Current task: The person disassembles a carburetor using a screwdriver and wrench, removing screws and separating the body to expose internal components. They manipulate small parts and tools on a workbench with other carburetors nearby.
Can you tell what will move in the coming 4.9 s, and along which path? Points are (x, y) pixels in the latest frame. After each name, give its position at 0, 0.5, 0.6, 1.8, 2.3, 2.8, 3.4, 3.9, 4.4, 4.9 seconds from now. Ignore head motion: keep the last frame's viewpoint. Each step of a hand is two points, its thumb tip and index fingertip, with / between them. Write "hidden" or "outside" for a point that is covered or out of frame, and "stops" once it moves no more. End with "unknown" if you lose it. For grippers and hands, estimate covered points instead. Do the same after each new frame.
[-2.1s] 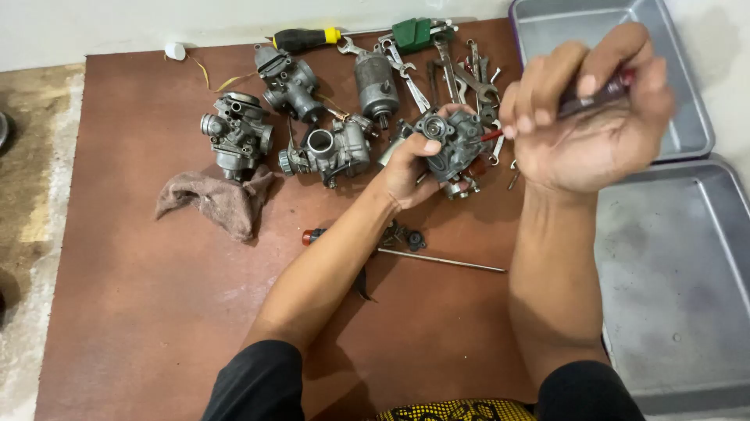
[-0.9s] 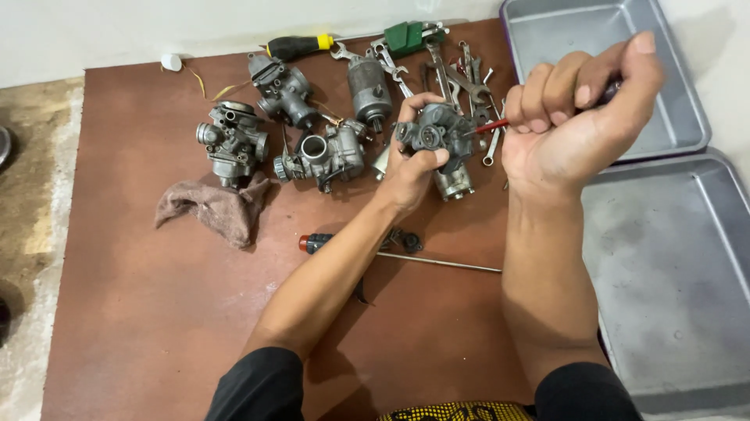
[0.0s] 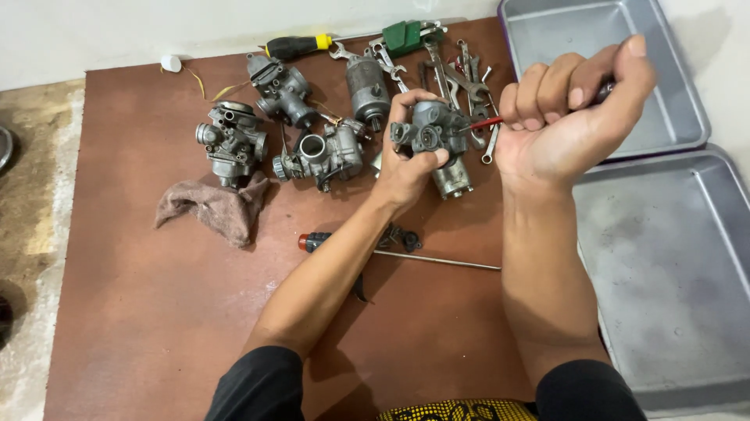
grey carburetor with brown floats: (430, 132) (439, 141) (438, 140) (438, 151) (445, 159) (442, 152) (421, 121) (418, 119) (449, 87) (461, 79)
clear-handled screwdriver with red shaft and cap: (537, 111) (530, 113) (531, 115) (497, 94) (490, 159) (487, 163) (443, 185) stops
left hand: (442, 155)/(430, 98) (441, 162)/(447, 107) (438, 161)/(447, 110) (454, 185)/(452, 115) (454, 192)/(450, 121) (453, 179)/(444, 111) (441, 142)/(412, 88) (435, 138)/(406, 89) (431, 163)/(394, 29) (422, 94)/(431, 41)
right hand: (648, 43)/(579, 108) (617, 41)/(566, 112) (604, 49)/(559, 116) (507, 81)/(505, 72) (474, 133)/(489, 115) (480, 137)/(484, 124) (446, 126)/(442, 107) (418, 136)/(416, 110) (478, 73)/(489, 56) (500, 45)/(504, 42)

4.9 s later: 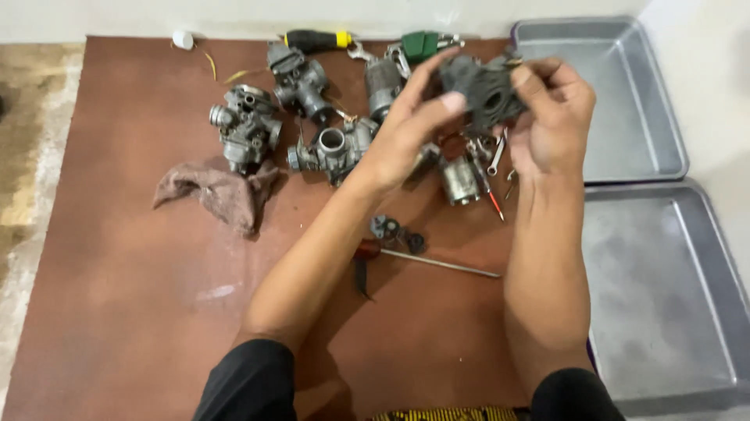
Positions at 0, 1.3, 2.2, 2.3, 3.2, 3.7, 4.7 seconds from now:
grey carburetor with brown floats: (485, 91) (457, 102) (435, 106) (433, 104) (429, 84) (436, 89) (441, 100)
clear-handled screwdriver with red shaft and cap: (482, 179) (482, 179) (482, 179) (482, 179) (531, 156) (532, 174) (461, 191)
left hand: (455, 100)/(459, 54) (422, 78)/(440, 67) (403, 88)/(435, 87) (399, 85)/(430, 71) (388, 70)/(424, 48) (397, 73)/(428, 54) (406, 81)/(440, 57)
right hand: (523, 65)/(525, 62) (459, 114)/(478, 66) (496, 100)/(496, 61) (524, 109)/(525, 75) (523, 174)/(538, 165) (525, 163)/(524, 140) (443, 167)/(451, 156)

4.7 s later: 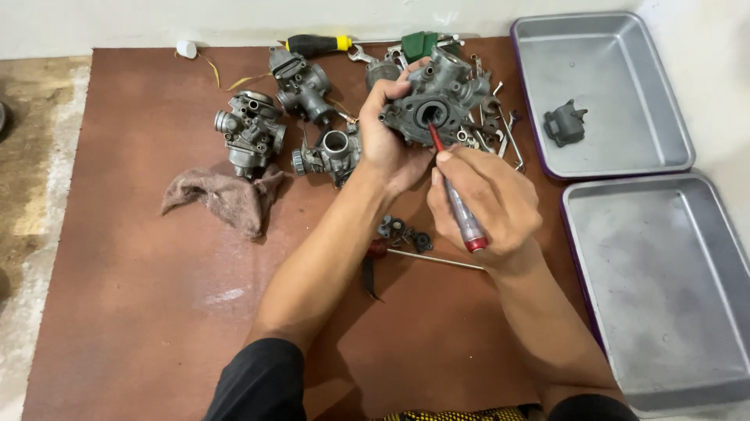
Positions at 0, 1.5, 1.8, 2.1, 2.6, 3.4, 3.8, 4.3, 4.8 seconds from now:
grey carburetor with brown floats: (436, 102) (453, 109) (453, 120) (438, 156) (437, 182) (427, 177) (430, 179) (430, 171) (438, 180)
clear-handled screwdriver with red shaft and cap: (454, 189) (487, 180) (521, 203) (638, 210) (608, 221) (598, 240) (582, 222) (580, 186) (568, 172)
left hand: (401, 83)/(434, 59) (418, 93)/(448, 74) (423, 96)/(452, 77) (419, 121)/(459, 119) (423, 146)/(469, 149) (415, 144)/(461, 146) (419, 145)/(464, 150) (421, 140)/(460, 139) (432, 147)/(473, 150)
right hand: (439, 168)/(446, 156) (469, 163)/(482, 154) (494, 180)/(510, 175) (632, 202)/(639, 189) (610, 205)/(609, 194) (593, 232)/(601, 202) (564, 206)/(584, 191) (555, 158)/(569, 160) (537, 139)/(541, 150)

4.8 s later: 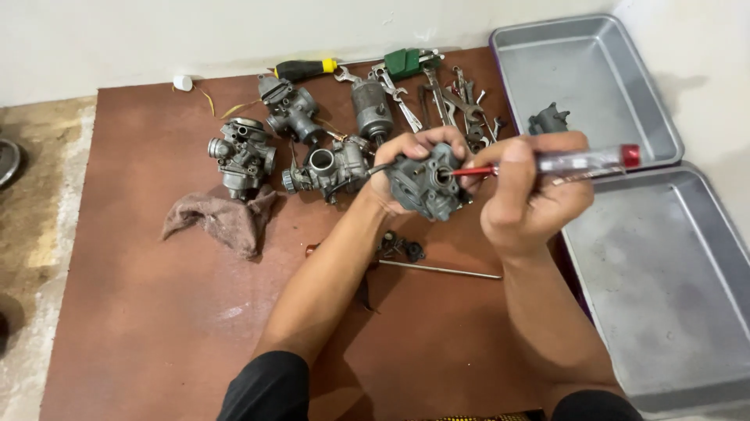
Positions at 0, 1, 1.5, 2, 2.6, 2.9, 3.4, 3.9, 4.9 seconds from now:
grey carburetor with brown floats: (427, 182) (437, 189) (437, 185) (439, 184) (436, 178) (416, 158) (404, 147) (393, 131) (398, 142)
clear-handled screwdriver with red shaft and cap: (539, 165) (550, 183) (540, 182) (543, 161) (537, 134) (518, 155) (501, 148) (483, 130) (463, 141)
left hand: (419, 151)/(459, 152) (433, 155)/(475, 154) (430, 148)/(465, 154) (430, 150)/(475, 147) (427, 145)/(465, 149) (404, 126)/(441, 124) (391, 119)/(426, 110) (373, 104)/(409, 90) (388, 114)/(419, 105)
right hand: (512, 136)/(518, 147) (557, 181)/(543, 158) (532, 187)/(529, 161) (535, 154)/(535, 140) (531, 122)/(527, 112) (515, 156)/(502, 150) (488, 142)/(493, 137) (500, 136)/(490, 120) (427, 145)/(465, 153)

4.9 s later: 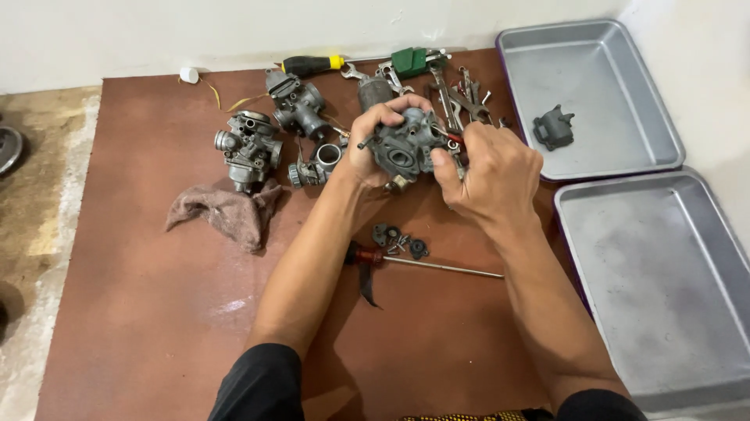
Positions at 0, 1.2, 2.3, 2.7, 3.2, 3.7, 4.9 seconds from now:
grey carburetor with brown floats: (404, 144) (412, 162) (407, 161) (405, 152) (420, 155) (413, 117) (500, 104)
clear-handled screwdriver with red shaft and cap: (469, 143) (476, 153) (474, 149) (473, 142) (468, 149) (463, 117) (514, 135)
left hand: (395, 115)/(426, 108) (406, 131)/(439, 130) (406, 131)/(439, 136) (400, 120)/(432, 120) (408, 125)/(429, 131) (385, 99)/(409, 106) (460, 122)/(463, 67)
right hand: (433, 147)/(471, 155) (436, 169)/(489, 163) (448, 140)/(484, 152) (449, 143)/(475, 144) (455, 148)/(464, 142) (465, 126)/(459, 120) (537, 127)/(500, 105)

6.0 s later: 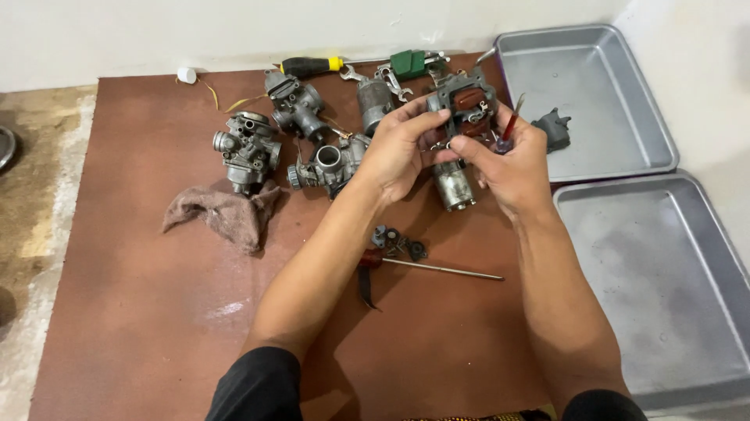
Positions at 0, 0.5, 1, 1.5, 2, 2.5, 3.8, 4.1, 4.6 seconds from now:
grey carburetor with brown floats: (464, 105) (459, 101) (453, 99) (455, 97) (457, 101) (455, 112) (450, 129) stops
left hand: (443, 110)/(450, 100) (433, 104)/(443, 101) (429, 100)/(443, 108) (429, 97)/(439, 120) (432, 97)/(441, 122) (428, 99)/(431, 132) (426, 101)/(427, 148) stops
right hand: (456, 139)/(465, 104) (477, 132)/(470, 104) (486, 120)/(478, 111) (486, 118)/(473, 109) (487, 116)/(472, 114) (481, 116)/(474, 130) (474, 110)/(474, 138) stops

